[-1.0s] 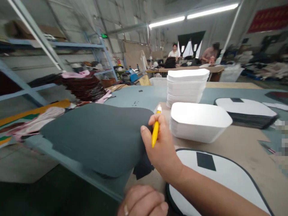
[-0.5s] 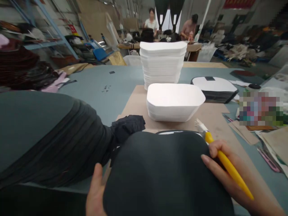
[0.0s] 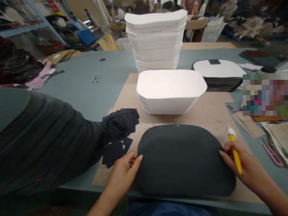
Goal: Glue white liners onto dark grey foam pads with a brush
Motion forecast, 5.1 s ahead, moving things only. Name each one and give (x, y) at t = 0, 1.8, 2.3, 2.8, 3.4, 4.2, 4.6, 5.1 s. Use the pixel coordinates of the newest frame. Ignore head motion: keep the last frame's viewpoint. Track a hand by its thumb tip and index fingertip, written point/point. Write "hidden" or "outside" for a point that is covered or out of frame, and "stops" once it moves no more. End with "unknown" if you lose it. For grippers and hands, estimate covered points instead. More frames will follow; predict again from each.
yellow-handled glue brush: (235, 151) outside outside outside (144, 63) (180, 48) (205, 56) (213, 84)
dark grey oval foam pad: (184, 160) (170, 133) stops
right hand: (222, 154)/(227, 151) outside outside (265, 68)/(265, 70) (138, 65)/(139, 68) (173, 56)/(176, 56) (198, 60)/(202, 64) (202, 86)/(207, 91)

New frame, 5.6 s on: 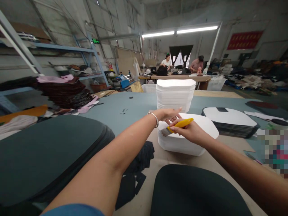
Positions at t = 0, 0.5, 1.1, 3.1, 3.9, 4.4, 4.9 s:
yellow-handled glue brush: (177, 126) (232, 127) (232, 121) (198, 123) (224, 144) (260, 165) outside
white oval liner sheet: (189, 126) (189, 126) (189, 126) (158, 94) hidden hidden (216, 176)
left hand: (182, 108)/(183, 121) (196, 125)/(188, 128) (193, 128)/(188, 128) (154, 49)/(156, 50) unknown
right hand: (171, 129)/(173, 129) (225, 128)/(224, 130) (226, 119)/(230, 126) (189, 132)/(191, 130) (209, 143)/(213, 141) (214, 155)/(204, 148) (270, 182)/(284, 179)

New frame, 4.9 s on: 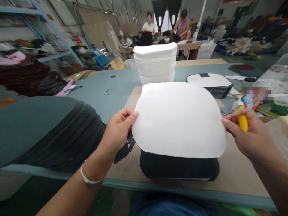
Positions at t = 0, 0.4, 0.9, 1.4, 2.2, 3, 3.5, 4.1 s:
yellow-handled glue brush: (242, 120) (226, 145) (225, 146) (224, 145) (222, 143) (192, 138) (213, 142) (228, 145)
white oval liner sheet: (179, 121) (179, 153) (179, 152) (180, 151) (176, 151) (180, 154) (180, 154) (174, 153)
left hand: (139, 113)/(134, 118) (147, 147)/(142, 154) (147, 145)/(143, 154) (147, 146)/(143, 155) (148, 146)/(143, 154) (176, 153)/(175, 137) (151, 142)/(149, 134) (147, 143)/(140, 143)
right hand: (220, 120)/(231, 116) (213, 149)/(216, 149) (211, 150)/(215, 148) unknown

